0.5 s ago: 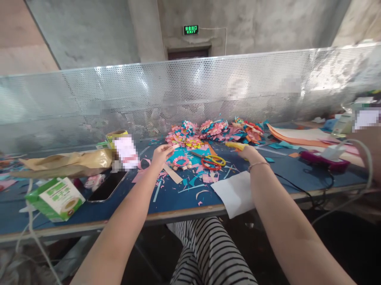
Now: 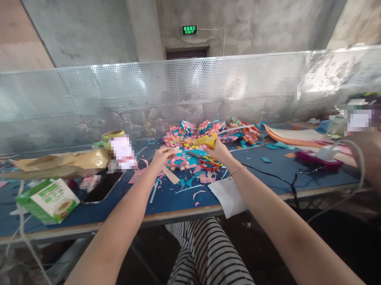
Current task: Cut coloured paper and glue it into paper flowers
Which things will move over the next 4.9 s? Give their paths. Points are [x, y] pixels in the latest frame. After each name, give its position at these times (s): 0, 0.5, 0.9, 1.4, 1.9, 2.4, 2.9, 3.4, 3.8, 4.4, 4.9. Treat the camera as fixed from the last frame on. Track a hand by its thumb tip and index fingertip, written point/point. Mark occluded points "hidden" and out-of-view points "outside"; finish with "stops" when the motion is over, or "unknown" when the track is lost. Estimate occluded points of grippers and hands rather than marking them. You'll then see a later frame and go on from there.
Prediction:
yellow hot glue gun: [205, 141] [198, 144] [198, 145] [199, 144] [199, 144] [198, 143] [198, 143] [200, 142] [228, 143] [239, 152] [239, 152]
small beige paper petal: [176, 150] [176, 151] [177, 151] [178, 151] [178, 151] [177, 152] [177, 152] [178, 151] [177, 150] [179, 150] [192, 150]
left hand: [177, 149]/[175, 149] [178, 150]/[176, 150] [178, 150]/[176, 151] [177, 150]/[176, 149] [177, 151]/[174, 149] [177, 151]/[172, 151] [178, 152]/[173, 151] [178, 153]/[173, 152] [178, 153]/[174, 151] [183, 154]/[179, 153] [180, 162]/[174, 159]
right hand: [205, 148]/[211, 144] [199, 152]/[204, 147] [200, 153]/[204, 147] [202, 152]/[206, 147] [203, 151]/[206, 145] [200, 150]/[204, 144] [203, 150]/[203, 144] [203, 149]/[206, 143] [228, 148]/[235, 141] [192, 152]/[191, 151] [193, 151]/[195, 154]

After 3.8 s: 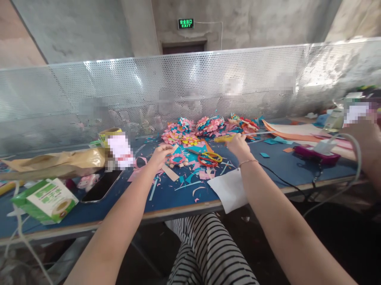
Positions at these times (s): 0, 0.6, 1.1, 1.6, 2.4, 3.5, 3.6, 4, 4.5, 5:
yellow hot glue gun: [227, 139] [238, 148] stops
pink and blue paper flower: [177, 159] [177, 159] [179, 159] [180, 156] [171, 144] [181, 143] [181, 143] [180, 143] [181, 144] [181, 147]
small beige paper petal: [175, 147] [178, 148] [191, 147] [196, 142] [195, 144] hidden hidden hidden hidden hidden
left hand: [177, 150]/[173, 148] [182, 151]/[178, 151] [178, 159]/[173, 157] [177, 159]/[173, 150] [172, 146]/[166, 145] [181, 146]/[176, 147] [182, 147]/[176, 147] [182, 147]/[176, 147] [182, 148]/[177, 146] [178, 148]/[178, 147]
right hand: [226, 144]/[233, 137] [191, 149]/[190, 148] [192, 148]/[193, 151] [196, 146]/[198, 147] [192, 146]/[198, 148] [185, 150]/[185, 150] [185, 150]/[185, 150] [186, 153]/[187, 151] [186, 151]/[186, 151] [192, 149]/[183, 148]

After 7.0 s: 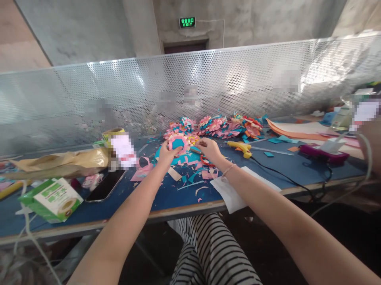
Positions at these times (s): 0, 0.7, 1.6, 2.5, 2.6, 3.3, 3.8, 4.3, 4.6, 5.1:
red and yellow scissors: [205, 158] [205, 158] [205, 158] [205, 158] [205, 158] [204, 158] [207, 141] [213, 136] [211, 139] [208, 141]
pink and blue paper flower: [178, 144] [180, 145] [184, 159] [177, 154] [175, 152] [174, 155] [174, 155] [176, 156] [181, 156] [181, 156]
long beige paper strip: [174, 173] [174, 173] [174, 173] [174, 173] [174, 173] [174, 173] [174, 173] [174, 173] [167, 172] [162, 164]
left hand: [182, 146]/[176, 143] [180, 147]/[176, 143] [181, 148]/[175, 154] [174, 152]/[170, 153] [174, 151]/[169, 152] [190, 162]/[192, 160] [189, 164]/[192, 165] [172, 155]/[171, 152] [163, 163]/[162, 158] [161, 149]/[160, 143]
right hand: [195, 145]/[197, 146] [199, 147]/[200, 145] [198, 148]/[200, 147] [195, 152]/[200, 152] [197, 153]/[201, 153] [204, 158]/[204, 152] [207, 145]/[210, 142] [209, 135]/[214, 137] [206, 138]/[213, 139] [204, 140]/[208, 140]

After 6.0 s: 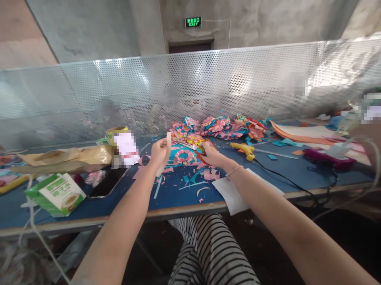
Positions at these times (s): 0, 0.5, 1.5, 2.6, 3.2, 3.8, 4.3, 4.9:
red and yellow scissors: [195, 149] [197, 150] [196, 148] [195, 149] [199, 147] [204, 145] [198, 147] [195, 150]
long beige paper strip: [166, 154] [171, 163] [169, 154] [176, 153] [169, 168] stops
short beige paper piece: hidden hidden hidden hidden hidden [174, 154] [166, 143] [170, 140]
left hand: [166, 146]/[171, 140] [178, 154]/[179, 149] [170, 141]/[169, 142] [178, 146]/[178, 146] [168, 153]/[171, 147] [174, 155]/[177, 159] [166, 141]/[165, 144] [170, 140]/[168, 141]
right hand: [198, 155]/[198, 149] [199, 155]/[202, 149] [196, 155]/[199, 151] [197, 155]/[195, 150] [200, 153]/[201, 147] [205, 147]/[209, 145] [198, 151]/[201, 147] [193, 157]/[196, 151]

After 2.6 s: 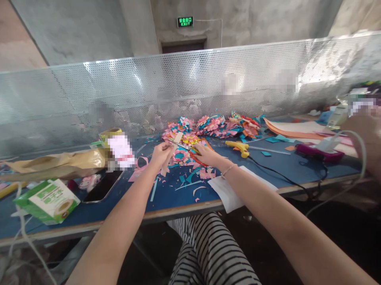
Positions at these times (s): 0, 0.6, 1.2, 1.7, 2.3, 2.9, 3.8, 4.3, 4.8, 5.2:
red and yellow scissors: [190, 150] [195, 147] [200, 145] [193, 147] [190, 151] stops
long beige paper strip: [170, 154] [164, 170] stops
short beige paper piece: hidden hidden [170, 155] [162, 145] [166, 142] [169, 142] stops
left hand: [174, 147]/[174, 147] [164, 155]/[167, 148] [170, 157]/[173, 160] [162, 143]/[161, 146] [165, 141]/[163, 143] [168, 141]/[165, 144] stops
right hand: [193, 155]/[191, 150] [195, 153]/[197, 147] [201, 147]/[205, 145] [194, 151]/[197, 147] [189, 157]/[192, 152] [188, 158]/[193, 157] stops

